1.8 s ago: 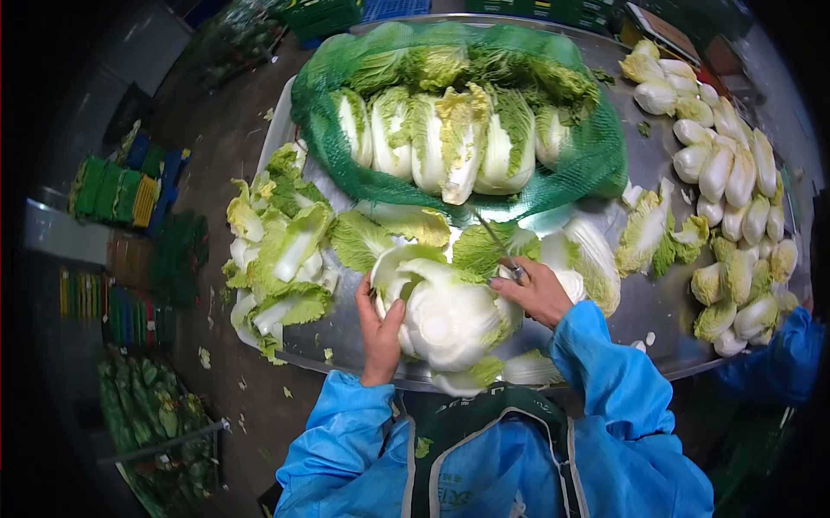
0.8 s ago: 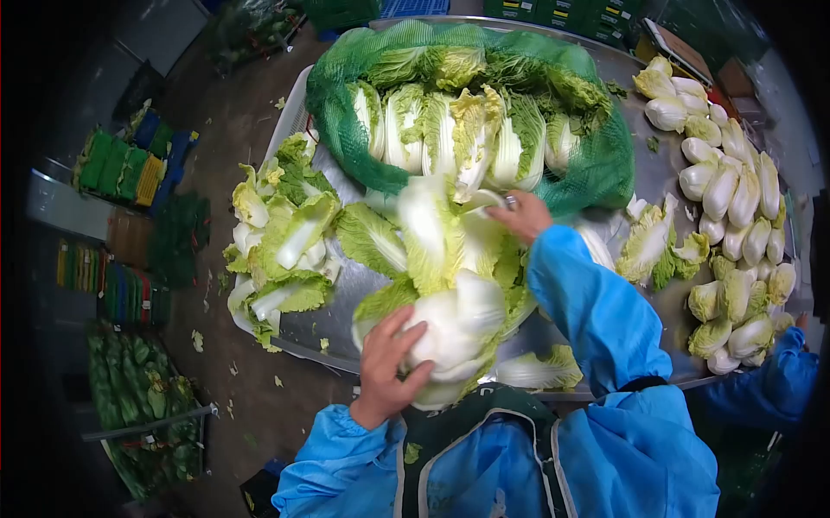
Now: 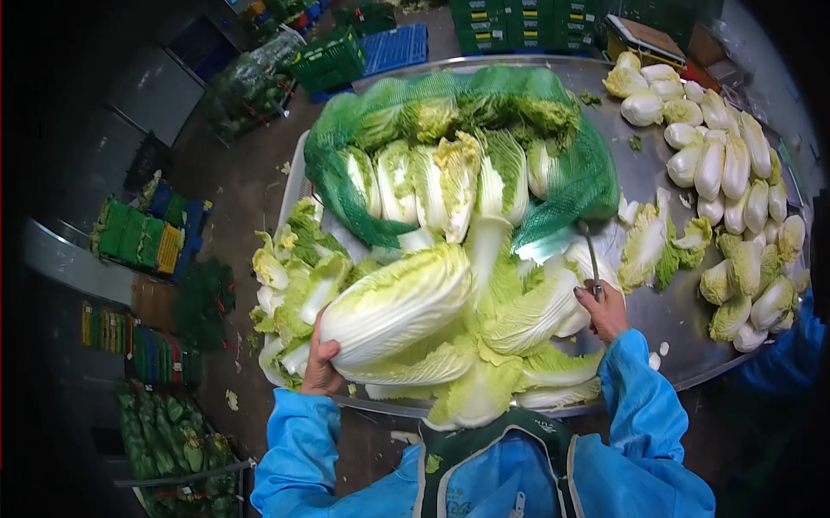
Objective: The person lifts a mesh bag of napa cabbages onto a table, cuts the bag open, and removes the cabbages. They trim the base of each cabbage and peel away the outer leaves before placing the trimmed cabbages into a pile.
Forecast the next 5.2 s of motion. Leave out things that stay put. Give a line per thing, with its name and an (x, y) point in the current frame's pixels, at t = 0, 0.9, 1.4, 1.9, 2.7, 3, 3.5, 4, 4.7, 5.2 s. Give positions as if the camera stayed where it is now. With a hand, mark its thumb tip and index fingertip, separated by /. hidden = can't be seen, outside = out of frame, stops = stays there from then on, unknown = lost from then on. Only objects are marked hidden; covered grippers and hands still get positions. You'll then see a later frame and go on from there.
curved knife with wooden handle: (593, 263) (565, 274) (520, 220) (458, 239) (467, 250) (474, 292) (522, 297) (723, 281) hidden hidden
large pale napa cabbage: (396, 306) (404, 286) (432, 313) (427, 302) (434, 296) (433, 292) (407, 273) (677, 247) (658, 191) (700, 231)
left hand: (337, 344)/(345, 308) (383, 330)/(406, 321) (373, 376)/(401, 337) (422, 359)/(411, 303) (421, 330)/(420, 303) (402, 317)/(432, 297) (375, 308)/(407, 280) (681, 274)/(674, 260) (678, 206)/(668, 202) (717, 241)/(700, 223)
right hand: (574, 291)/(577, 286) (542, 286)/(551, 280) (507, 221)/(504, 223) (441, 283)/(448, 280) (459, 288)/(463, 285) (462, 287)/(466, 275) (502, 316)/(521, 277) (708, 309)/(706, 279) (650, 241)/(658, 234) (616, 307)/(603, 295)

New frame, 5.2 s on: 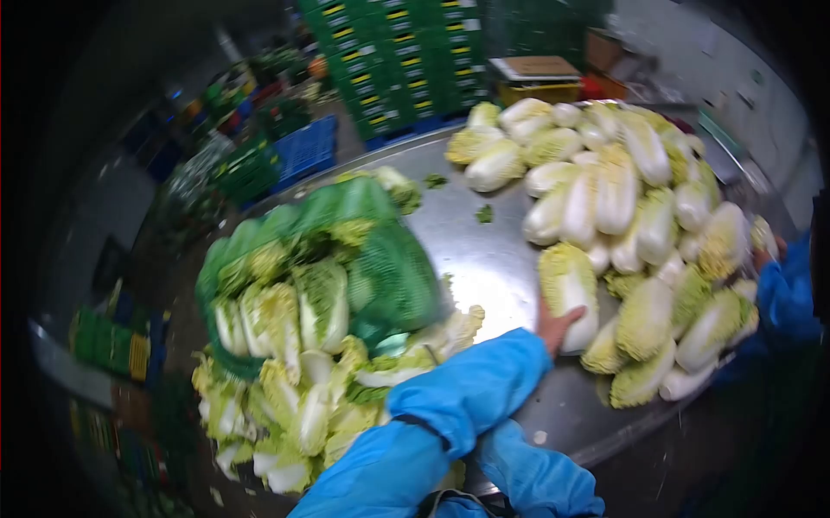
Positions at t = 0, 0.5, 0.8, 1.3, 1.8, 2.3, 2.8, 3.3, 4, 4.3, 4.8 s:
curved knife with wooden handle: hidden (487, 355) (434, 358) (345, 357) (271, 349) (407, 364) (336, 378) (338, 412) (329, 410) (330, 405) (337, 399)
slender napa cabbage: (256, 326) (256, 326) (256, 326) (256, 326) (256, 326) (297, 329) (277, 465) (317, 432) (318, 422) (317, 420) (309, 424)
bunch of loose cabbage leaves: (357, 395) (335, 423) (303, 420) (230, 396) (217, 407) stops
left hand: (582, 309)/(560, 289) (428, 461)/(430, 421) (351, 478)/(343, 447) (234, 448)/(228, 429) (209, 362)/(206, 350) (289, 298)/(277, 292) (251, 452)/(237, 437) (280, 449)/(273, 450) (309, 446)/(291, 408) (307, 441)/(291, 403) (299, 448)/(281, 411)
right hand: (435, 418)/(431, 403) (461, 375)/(466, 363) (357, 422)/(359, 417) (226, 418)/(228, 408) (259, 353)/(271, 343) (381, 373)/(392, 365) (325, 403)/(334, 400) (337, 435)/(348, 429) (341, 433)/(351, 430) (343, 428)/(352, 423) (332, 412)/(333, 415)

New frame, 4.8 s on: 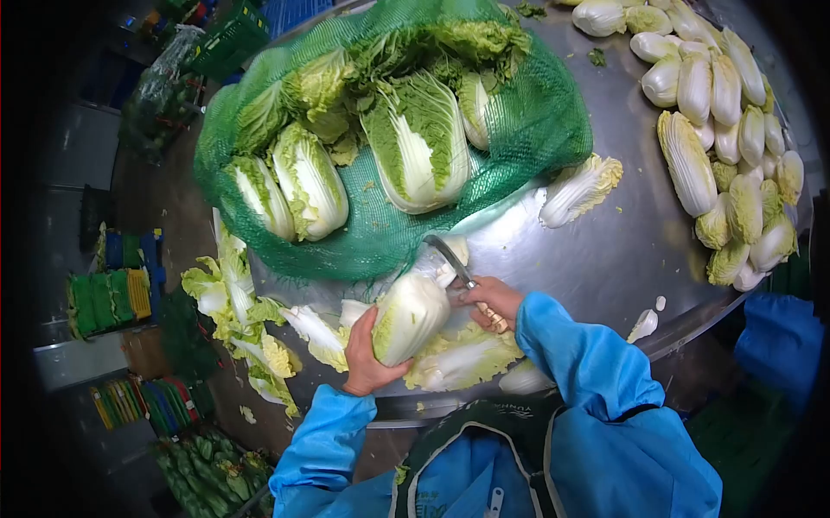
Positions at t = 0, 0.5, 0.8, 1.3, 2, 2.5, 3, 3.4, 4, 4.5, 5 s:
curved knife with wooden handle: (463, 272) (393, 309) (428, 348) (509, 286) (406, 336) (394, 357) (484, 205) (355, 284) (376, 326) (430, 355) (452, 292)
slender napa cabbage: (410, 317) (384, 355) (388, 365) (351, 370) (372, 347) (344, 350) (331, 360) (355, 364) (346, 356) (351, 342) (354, 339)
left hand: (408, 358)/(377, 310) (372, 377)/(342, 337) (391, 394)/(343, 359) (326, 394)/(302, 363) (401, 409)/(388, 351) (397, 400)/(324, 352) (323, 408)/(324, 346) (307, 386)/(350, 344) (341, 395)/(342, 340) (320, 379)/(345, 325) (313, 363)/(343, 316)
right hand: (462, 293)/(457, 296) (401, 375)/(397, 330) (405, 383)/(412, 343) (499, 342)/(512, 314) (381, 370)/(387, 319) (373, 390)/(372, 319) (459, 257)/(474, 236) (361, 356)/(377, 317) (382, 375)/(384, 325) (397, 384)/(418, 330) (419, 354)/(430, 326)

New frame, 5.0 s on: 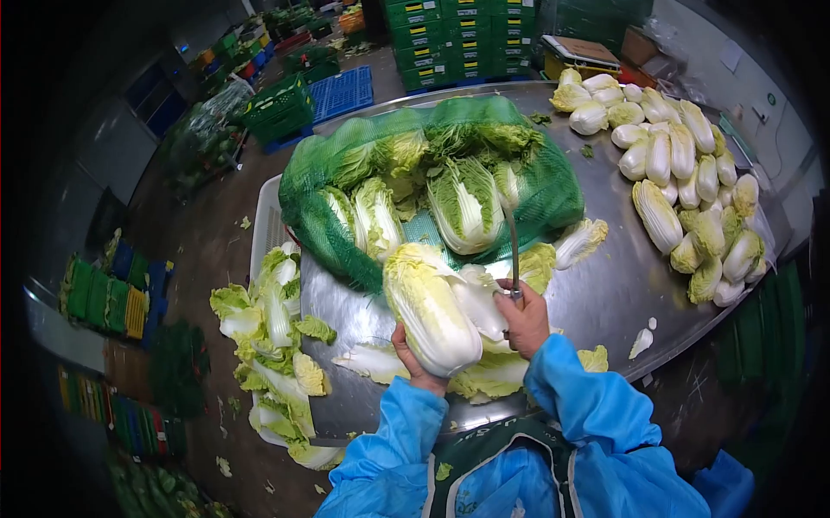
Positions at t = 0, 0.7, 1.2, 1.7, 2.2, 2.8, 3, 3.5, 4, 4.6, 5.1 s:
curved knife with wooden handle: (514, 256) (568, 269) (697, 238) (703, 265) (651, 203) (504, 172) (509, 178) (510, 251) (528, 310) (488, 319) (487, 313)
slender napa cabbage: (432, 311) (488, 317) (663, 203) (698, 231) stops
large green napa cabbage: (466, 206) (466, 206) (466, 206) (466, 206) (466, 206) (464, 204) (467, 210) (448, 328) (465, 357) (454, 350) (450, 350)
bunch of loose cabbage leaves: (493, 363) (493, 363) (475, 360) (458, 358) (440, 355) (314, 367) stops
left hand: (396, 325)/(423, 295) (469, 320)/(500, 299) (671, 201)/(657, 196) (671, 215)/(659, 203) (511, 362)/(505, 332) (425, 190)/(422, 199) (440, 177)/(428, 185) (388, 311)/(382, 300) (468, 374)/(444, 317) (471, 379)/(440, 324) (462, 381)/(432, 327)
right hand: (492, 301)/(495, 290) (565, 296)/(556, 286) (688, 240)/(678, 245) (689, 272)/(686, 272) (636, 221)/(631, 220) (489, 189)/(493, 194) (492, 195)/(492, 200) (505, 270)/(497, 269) (534, 324)/(538, 318) (516, 337)/(519, 330) (505, 334)/(487, 313)

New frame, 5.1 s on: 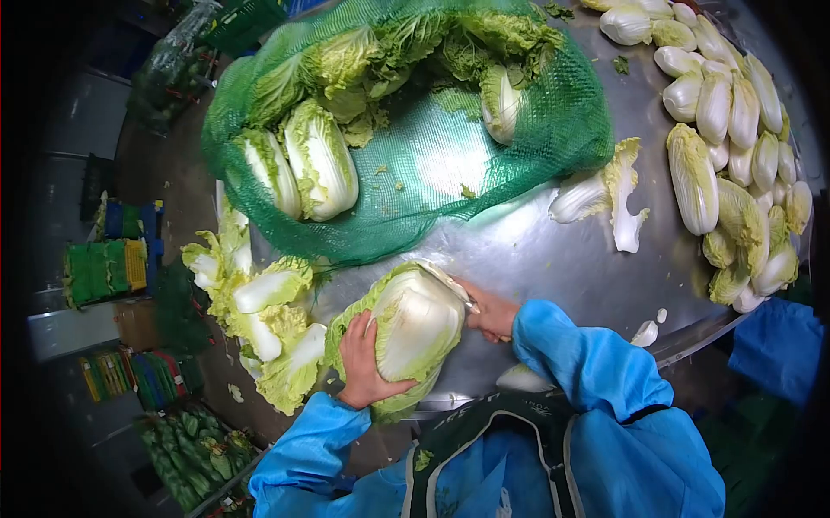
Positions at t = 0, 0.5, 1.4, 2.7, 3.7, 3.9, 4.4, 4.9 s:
curved knife with wooden handle: (454, 291) (458, 313) (466, 362) (516, 203) (590, 243) (484, 313) (465, 327) (452, 277)
large green napa cabbage: (405, 334) (412, 357) (403, 345) (413, 310) (418, 376) (427, 338) (422, 327) (419, 329)
green outer cabbage leaves with stem base: hidden (417, 324) (524, 242) stops
left hand: (414, 379)/(374, 320) (389, 368)/(332, 337) (397, 404)/(367, 360) (372, 346)/(406, 318) (386, 396)/(437, 373) (388, 378)/(432, 353) (439, 359)/(372, 325) (420, 344)/(368, 323)
right hand: (472, 327)/(455, 288) (504, 365)/(450, 308) (436, 386)/(446, 333) (502, 251)/(497, 237) (554, 273)/(568, 224) (489, 373)/(473, 319) (441, 351)/(446, 311) (464, 309)/(468, 288)

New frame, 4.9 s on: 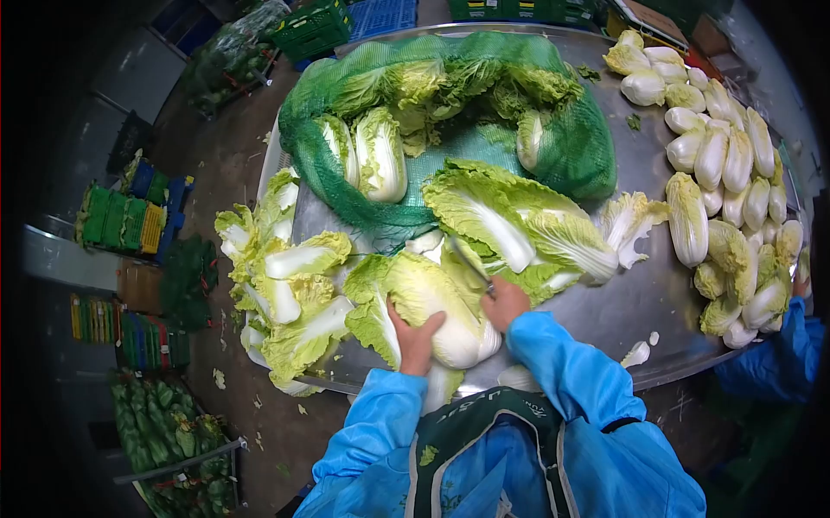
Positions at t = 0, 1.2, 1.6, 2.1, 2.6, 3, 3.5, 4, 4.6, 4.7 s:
curved knife with wooden handle: (475, 268) (572, 253) (511, 298) (503, 255) (579, 254) (697, 266) (781, 277) (777, 272) (695, 178) (639, 168)
large green napa cabbage: (438, 311) (425, 305) (443, 282) (470, 284) (425, 280) (599, 245) (768, 230) (737, 209) (689, 185) (689, 185)
left hand: (440, 317)/(394, 297) (397, 320)/(430, 291) (409, 313)/(428, 271) (459, 325)/(473, 287) (404, 291)/(449, 267) (598, 262)/(598, 248) (770, 250)/(747, 212) (756, 245)/(740, 219) (550, 322)/(555, 283) (520, 330)/(525, 291)
right hand: (481, 297)/(486, 280) (547, 281)/(547, 272) (505, 331)/(490, 323) (497, 296)/(506, 268) (564, 282)/(578, 267) (615, 320)/(648, 274) (785, 276)/(773, 272) (773, 260)/(776, 259) (675, 199)/(672, 194) (624, 192)/(621, 185)

